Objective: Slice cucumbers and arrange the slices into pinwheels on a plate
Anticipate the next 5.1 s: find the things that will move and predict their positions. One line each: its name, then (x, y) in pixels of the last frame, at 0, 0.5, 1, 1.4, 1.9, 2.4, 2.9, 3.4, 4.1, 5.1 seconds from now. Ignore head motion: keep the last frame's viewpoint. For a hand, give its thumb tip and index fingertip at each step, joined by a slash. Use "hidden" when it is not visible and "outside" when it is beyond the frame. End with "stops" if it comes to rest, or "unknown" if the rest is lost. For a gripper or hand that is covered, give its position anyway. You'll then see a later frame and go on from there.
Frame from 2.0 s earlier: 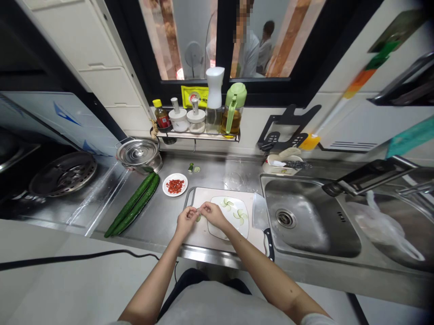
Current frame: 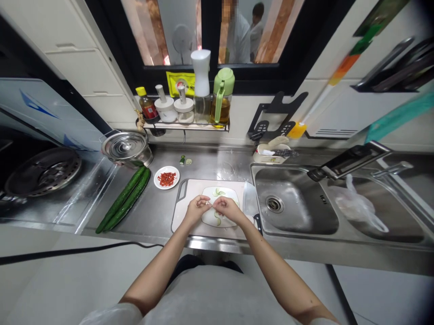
thin cucumber slice: (211, 204) (215, 212) (217, 216) stops
left hand: (212, 203)/(209, 199) (213, 212)/(214, 211) (214, 216)/(216, 217) (213, 215)/(215, 217) (213, 215)/(214, 215) (213, 215)/(214, 216) (214, 215)/(214, 214) (214, 215)/(214, 214) (214, 216)/(214, 215) (208, 213)/(208, 211)
right hand: (212, 204)/(215, 205) (219, 210)/(217, 211) (221, 213)/(219, 217) (220, 214)/(219, 218) (221, 214)/(220, 213) (218, 214)/(219, 215) (234, 204)/(233, 206) (221, 222)/(216, 218) (221, 216)/(217, 213) (247, 209)/(243, 205)

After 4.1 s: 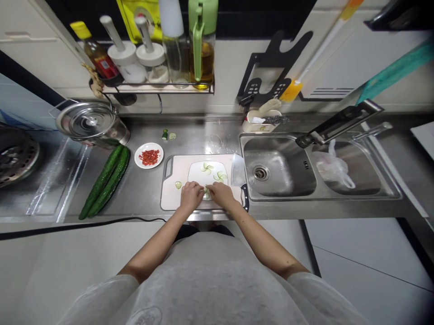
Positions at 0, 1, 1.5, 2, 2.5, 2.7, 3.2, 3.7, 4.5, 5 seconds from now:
left hand: (203, 190)/(204, 189) (197, 188)/(197, 186) (200, 196)/(202, 190) (203, 198)/(206, 192) (201, 193)/(202, 187) (181, 184)/(179, 178) (175, 186)/(173, 182) (179, 185)/(177, 183) stops
right hand: (211, 190)/(206, 188) (236, 182)/(232, 177) (217, 195)/(211, 189) (211, 196)/(206, 192) (224, 184)/(220, 179) (245, 179)/(242, 173) (250, 183)/(249, 178) (244, 185)/(242, 179) (231, 185)/(228, 180) (209, 185)/(206, 181)

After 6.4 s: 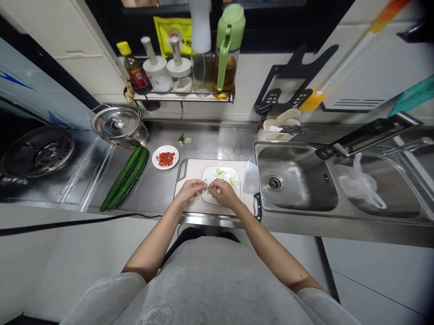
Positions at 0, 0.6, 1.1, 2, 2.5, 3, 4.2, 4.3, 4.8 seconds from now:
thin cucumber slice: hidden hidden hidden hidden hidden hidden (186, 187) (186, 188) (198, 192)
left hand: (208, 185)/(206, 186) (209, 183)/(206, 178) (206, 182)/(207, 175) (204, 182)/(207, 179) (204, 182)/(207, 179) (196, 178)/(197, 175) (187, 189)/(184, 185) (187, 189)/(185, 186) (199, 191)/(196, 190)
right hand: (210, 188)/(209, 191) (209, 184)/(211, 189) (210, 182)/(210, 187) (210, 183)/(210, 183) (208, 183)/(209, 184) (214, 179)/(214, 182) (257, 190)/(257, 190) (255, 190)/(254, 190) (241, 193)/(240, 193)

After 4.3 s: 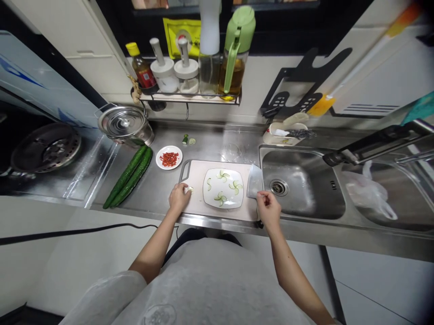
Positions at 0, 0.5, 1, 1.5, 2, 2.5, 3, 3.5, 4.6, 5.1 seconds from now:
thin cucumber slice: (189, 189) (201, 193) (218, 200) (219, 201) (219, 199) (214, 196) (209, 186) stops
left hand: (189, 190)/(188, 187) (201, 193)/(198, 192) (220, 201)/(215, 200) (220, 200)/(217, 195) (220, 200)/(216, 191) (214, 195)/(211, 187) (207, 186)/(207, 182) stops
right hand: (259, 195)/(258, 195) (244, 197)/(243, 197) (220, 202)/(219, 204) (221, 203)/(219, 204) (220, 203)/(221, 206) (215, 196)/(217, 198) (212, 184)/(211, 186) (212, 183)/(211, 184) stops

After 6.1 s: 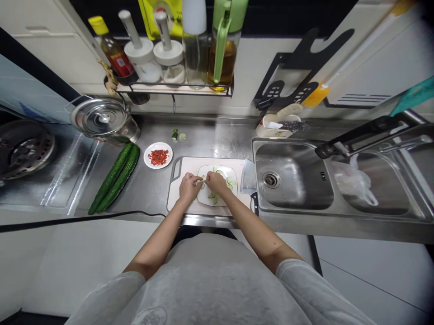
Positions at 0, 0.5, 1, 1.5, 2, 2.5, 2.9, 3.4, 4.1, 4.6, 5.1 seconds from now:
small red chili piece: hidden hidden hidden hidden hidden hidden hidden hidden hidden (160, 153) (200, 169)
left hand: (201, 182)/(202, 179) (201, 182)/(203, 179) (201, 182)/(203, 180) (201, 182)/(202, 180) (201, 182)/(202, 179) (185, 174)/(185, 172) (168, 176)/(169, 174) (156, 168)/(156, 166) (161, 153)/(160, 154) (160, 150)/(159, 150) (201, 170)/(200, 169)
right hand: (207, 180)/(207, 180) (207, 179)/(206, 179) (205, 178)/(206, 180) (205, 178)/(206, 180) (207, 177)/(207, 179) (226, 167)/(223, 168) (272, 177)/(272, 175) (267, 182)/(266, 180) (230, 187)/(231, 185) (226, 188)/(226, 186) (222, 180)/(220, 179)

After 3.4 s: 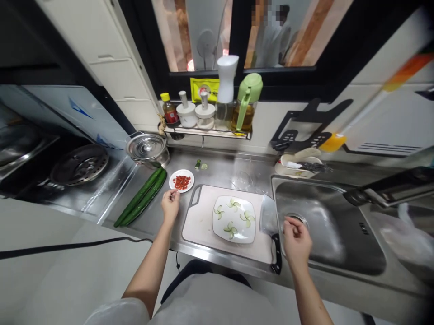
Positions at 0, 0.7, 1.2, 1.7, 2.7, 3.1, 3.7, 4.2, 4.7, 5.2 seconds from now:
small red chili piece: hidden hidden (182, 179) (217, 199) (229, 202) (231, 204) stops
left hand: (178, 192)/(178, 190) (183, 180)/(182, 180) (183, 177)/(182, 177) (218, 200)/(217, 198) (228, 202)/(228, 201) (230, 203)/(229, 202) (231, 203)/(230, 203) (231, 203)/(229, 204) (229, 201)/(229, 202) (202, 195)/(201, 195)
right hand: (286, 222)/(285, 219) (247, 221)/(247, 220) (242, 221)/(242, 220) (238, 212)/(236, 211) (237, 204)/(235, 206) (236, 204)/(234, 206) (237, 204)/(235, 205) (237, 204)/(235, 205) (239, 202)/(237, 203) (268, 212)/(267, 214)

